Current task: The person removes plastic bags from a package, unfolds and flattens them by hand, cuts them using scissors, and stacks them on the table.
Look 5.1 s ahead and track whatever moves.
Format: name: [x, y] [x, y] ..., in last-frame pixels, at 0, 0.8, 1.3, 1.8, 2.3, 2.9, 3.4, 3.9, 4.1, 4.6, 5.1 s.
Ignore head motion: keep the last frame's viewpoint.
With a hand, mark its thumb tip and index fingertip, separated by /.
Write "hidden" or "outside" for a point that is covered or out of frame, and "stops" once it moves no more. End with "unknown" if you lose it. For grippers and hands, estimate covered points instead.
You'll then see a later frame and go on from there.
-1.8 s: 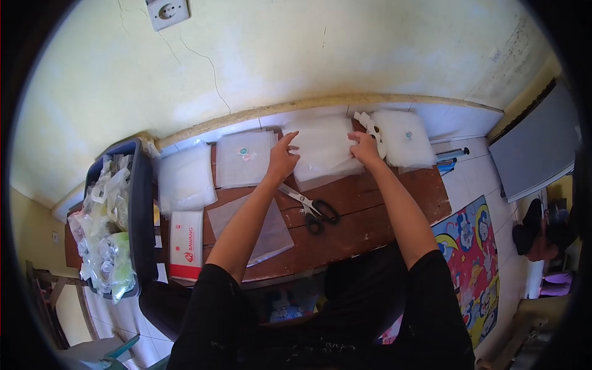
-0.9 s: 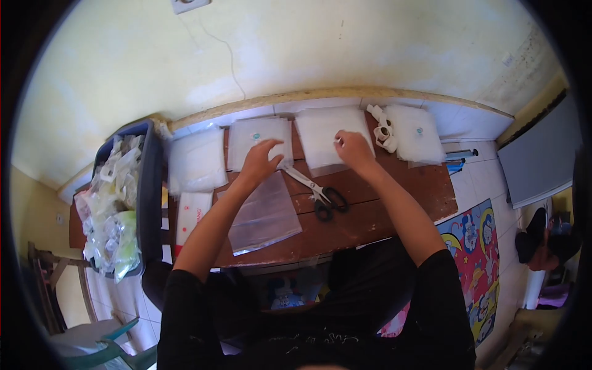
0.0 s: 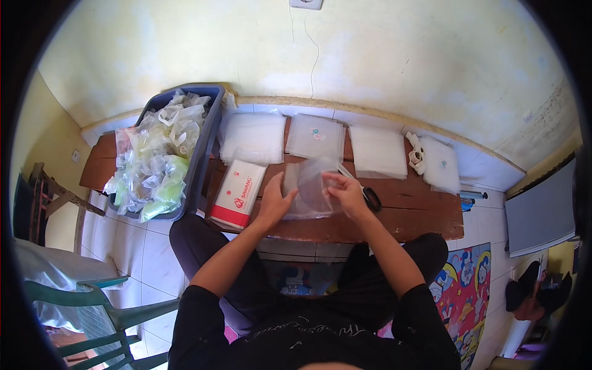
folded clear plastic bag: [310, 188] [264, 123] [254, 136] [251, 135] [252, 134] hidden hidden hidden hidden hidden hidden
red and white plastic bag package: [239, 193] [239, 193] [239, 193] [239, 193] [239, 193] [239, 193] [245, 198] [245, 196] [246, 198] [251, 200] [259, 202]
left hand: [295, 190]/[280, 171] [243, 141]/[242, 137] [231, 151]/[227, 139] [225, 151]/[227, 141] [227, 150]/[228, 142] [276, 178]/[274, 166] [259, 181]/[255, 168] [242, 184]/[230, 167] [241, 180]/[230, 165] [254, 175]/[252, 169] [265, 181]/[264, 174]
right hand: [327, 190]/[323, 176] [289, 125]/[285, 108] [280, 137]/[280, 125] [273, 141]/[276, 131] [270, 158]/[269, 149] [354, 193]/[354, 184] [296, 185]/[293, 176] [255, 170]/[256, 162] [257, 170]/[258, 166] [267, 168]/[268, 164] [277, 179]/[276, 179]

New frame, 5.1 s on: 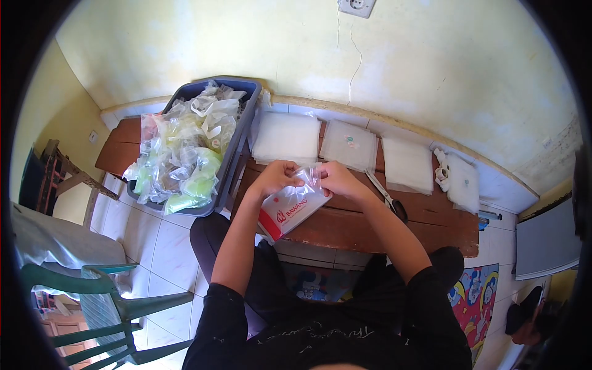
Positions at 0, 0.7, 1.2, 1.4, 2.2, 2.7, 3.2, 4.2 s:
red and white plastic bag package: [292, 205] [292, 202] [287, 203] [287, 204] [285, 205] [282, 203] stops
left hand: [302, 185]/[301, 178] [304, 179]/[302, 176] [301, 177]/[303, 170] [301, 179]/[303, 173] [301, 171]/[300, 172] [298, 173]/[297, 173] [302, 165]/[301, 167] [298, 163]/[296, 164]
right hand: [314, 184]/[313, 184] [312, 161]/[313, 160] [309, 160]/[309, 157] [312, 165]/[309, 162] [308, 168]/[313, 168] [320, 145]/[321, 149] [311, 164]/[313, 163] [316, 150]/[321, 148]

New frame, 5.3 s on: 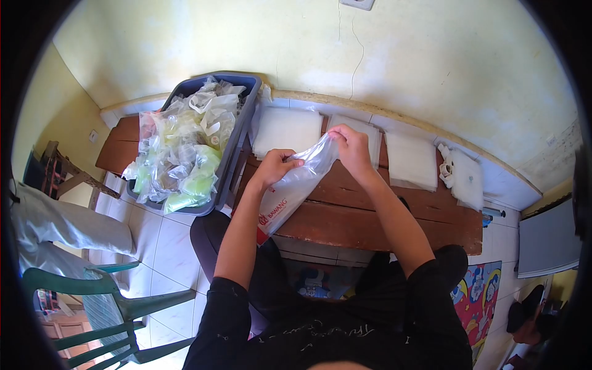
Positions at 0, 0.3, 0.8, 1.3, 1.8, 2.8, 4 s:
red and white plastic bag package: [281, 201] [280, 203] [280, 200] [269, 192] [274, 190] stops
clear plastic bag: [317, 155] [327, 149] [332, 126] [325, 125] [348, 159] [349, 171] [335, 201]
left hand: [304, 164]/[300, 165] [301, 167]/[296, 165] [293, 163]/[289, 159] [264, 150]/[259, 143] [291, 151]/[306, 156] [318, 200]/[326, 186] [313, 182]/[314, 187]
right hand: [332, 133]/[331, 132] [357, 112]/[354, 111] [378, 85]/[375, 81] [388, 93]/[384, 88] [413, 113]/[413, 109] [394, 158]/[389, 154] [370, 217]/[367, 220]

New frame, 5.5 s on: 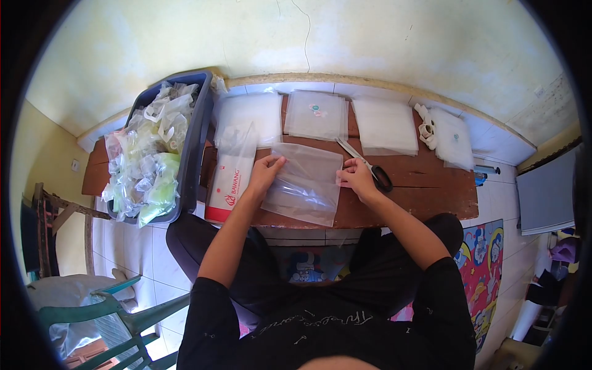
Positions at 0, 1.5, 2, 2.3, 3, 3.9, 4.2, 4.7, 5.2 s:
clear plastic bag: [304, 183] [315, 204] [318, 192] stops
left hand: [284, 158]/[287, 162] [300, 182]/[302, 181] [286, 180]/[285, 170] [281, 177]/[280, 165] [279, 181]/[276, 172] [275, 184]/[277, 176] [280, 180]/[281, 171] stops
right hand: [337, 172]/[343, 164] [328, 181]/[331, 169] [342, 171]/[343, 160] [330, 177]/[331, 159] [310, 209]/[302, 190] stops

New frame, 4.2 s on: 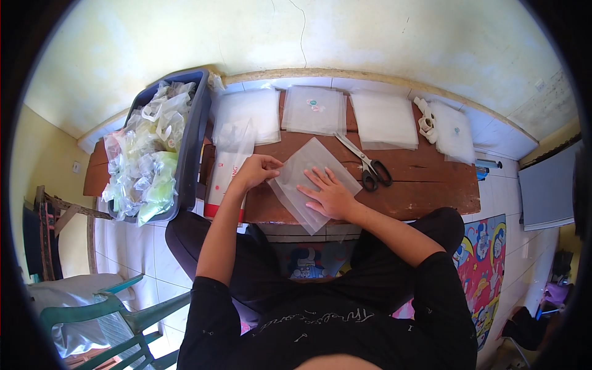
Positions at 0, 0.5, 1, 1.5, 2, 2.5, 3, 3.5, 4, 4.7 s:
left hand: [277, 176]/[279, 167] [279, 178]/[284, 171] [278, 174]/[281, 171] [277, 176]/[269, 182] [276, 182]/[268, 185] stops

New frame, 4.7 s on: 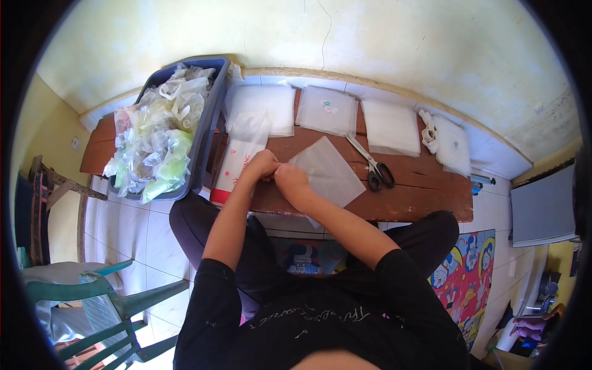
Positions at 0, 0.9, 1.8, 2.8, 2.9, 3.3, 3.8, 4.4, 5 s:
left hand: [284, 165]/[274, 174] [285, 166]/[274, 174] [284, 171]/[274, 166] [284, 173]/[273, 167] [285, 173]/[275, 166] [310, 181]/[312, 161] [310, 181]/[311, 162] [310, 183]/[312, 163] [306, 165]/[298, 144]
right hand: [281, 174]/[283, 175] [307, 212]/[307, 207] [320, 227]/[310, 214] unknown

